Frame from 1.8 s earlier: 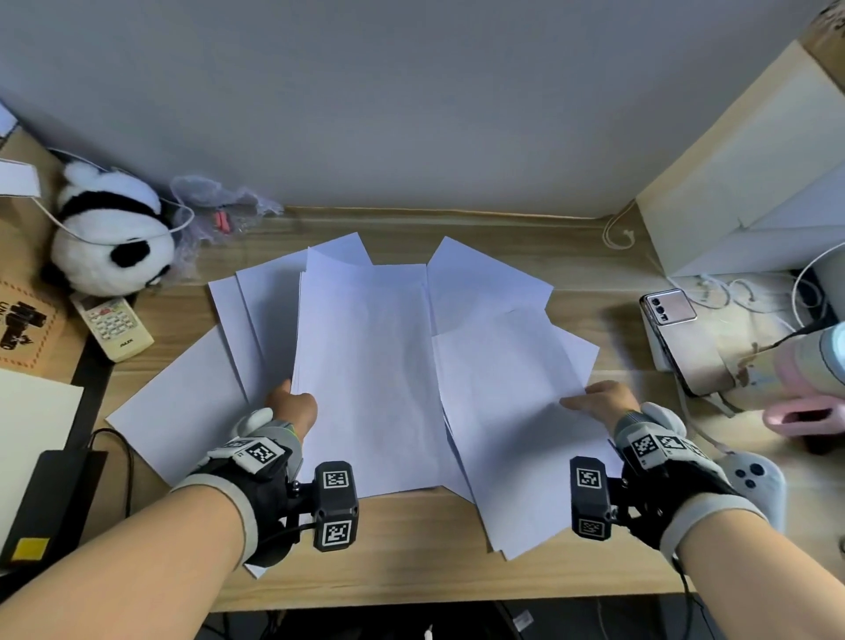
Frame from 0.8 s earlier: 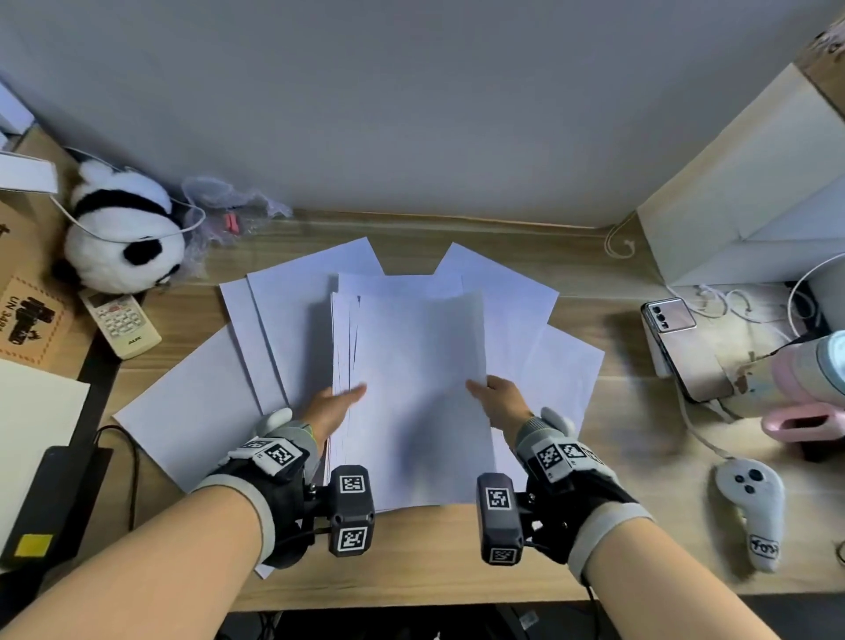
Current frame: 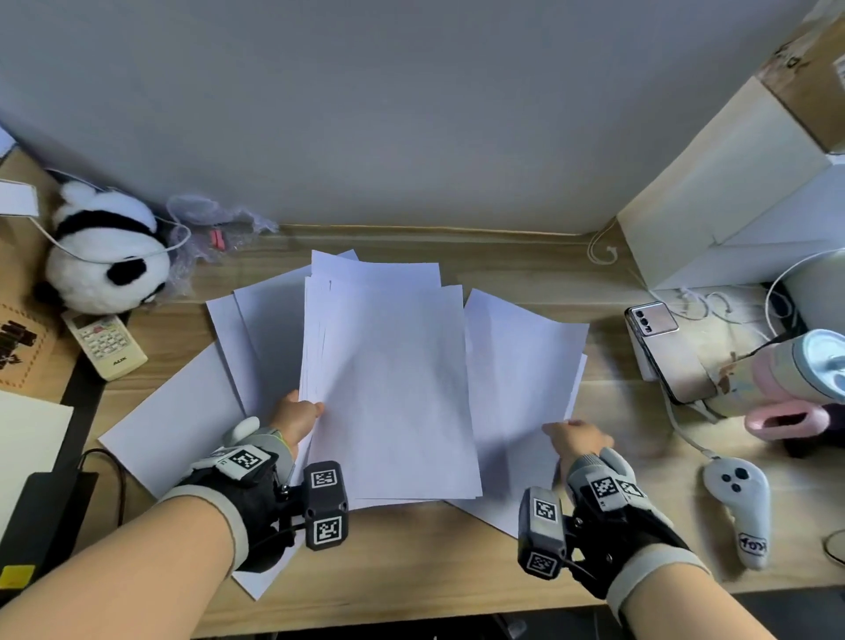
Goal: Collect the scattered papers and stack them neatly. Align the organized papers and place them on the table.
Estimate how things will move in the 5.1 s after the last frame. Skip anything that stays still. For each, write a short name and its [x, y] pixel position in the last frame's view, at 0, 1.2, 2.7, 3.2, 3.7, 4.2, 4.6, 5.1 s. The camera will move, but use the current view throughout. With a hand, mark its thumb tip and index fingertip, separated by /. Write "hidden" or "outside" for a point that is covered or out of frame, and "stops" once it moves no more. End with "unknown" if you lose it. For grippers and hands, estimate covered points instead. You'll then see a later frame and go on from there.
stack of white papers: [389, 385] [376, 412] [342, 365] [422, 388] [455, 368] [425, 405] [420, 426] [417, 448]
white paper sheet: [518, 396] [432, 370] hidden hidden hidden hidden hidden hidden
white paper sheet: [277, 333] [277, 333] [229, 342] hidden hidden hidden hidden hidden
white paper sheet: [185, 425] [185, 425] [185, 425] [185, 425] [185, 425] [301, 451] hidden hidden
left hand: [317, 410]/[314, 398] [342, 410]/[344, 418] [271, 389]/[259, 397] [351, 424]/[348, 406] [384, 370]/[379, 383] [299, 419]/[299, 425] [337, 409]/[330, 412] [367, 431]/[354, 435]
right hand: [550, 427]/[558, 431] [493, 364]/[490, 360] [403, 368]/[407, 371] [467, 390]/[488, 375] [514, 390]/[511, 383] [479, 419]/[483, 408] [474, 424]/[477, 412] [466, 412]/[479, 429]

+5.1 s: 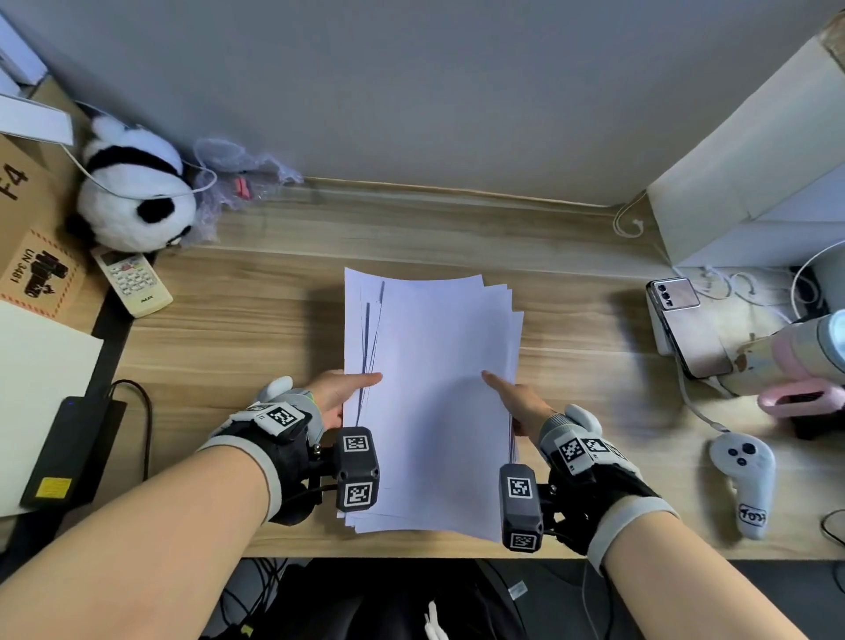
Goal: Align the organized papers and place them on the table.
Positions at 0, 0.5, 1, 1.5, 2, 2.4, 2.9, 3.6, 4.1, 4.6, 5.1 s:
stack of white papers: [430, 402] [428, 388] [469, 261] [462, 267] [456, 264] [456, 256] [444, 266] [425, 269] [442, 263] stops
left hand: [384, 381]/[369, 387] [396, 379]/[365, 372] [418, 282]/[405, 261] [416, 268]/[404, 256] [411, 273]/[399, 254] [416, 265]/[405, 252] [414, 272]/[401, 255] [403, 269]/[397, 264] [408, 278]/[401, 269] [422, 260]/[398, 246] [402, 279]/[393, 268]
right hand: [481, 372]/[490, 391] [469, 374]/[475, 379] [516, 287]/[520, 273] [496, 283]/[503, 274] [499, 263]/[508, 257] [570, 169]/[560, 215] [517, 151]/[508, 98] [428, 239]/[405, 155] [511, 222]/[516, 141] [504, 227]/[509, 218] [481, 268]/[485, 262]

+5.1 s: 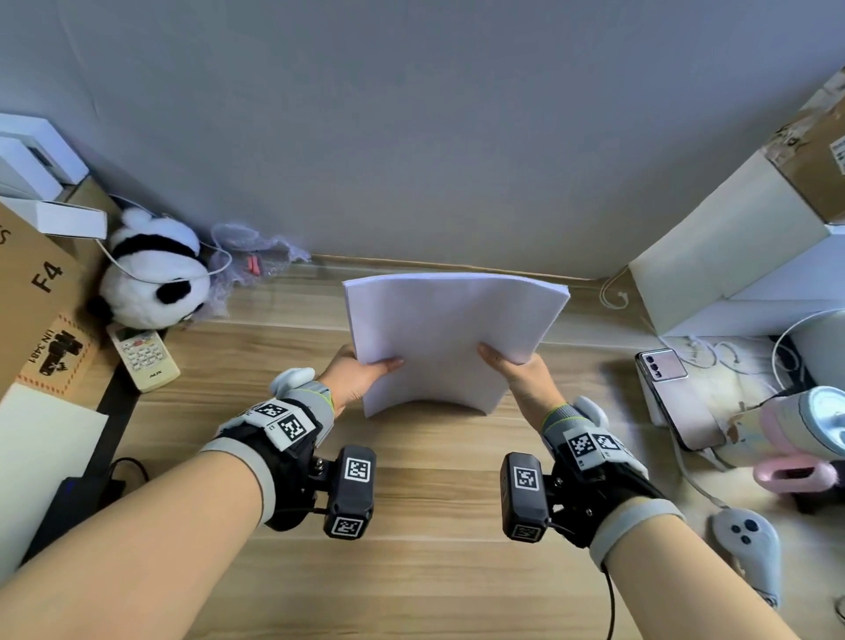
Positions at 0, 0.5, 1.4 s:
stack of white papers: [445, 340] [433, 404] [425, 421]
left hand: [404, 359]/[396, 347] [382, 397]/[381, 389] [376, 352]/[365, 348]
right hand: [479, 349]/[482, 343] [493, 389]/[485, 392] [479, 369]/[482, 356]

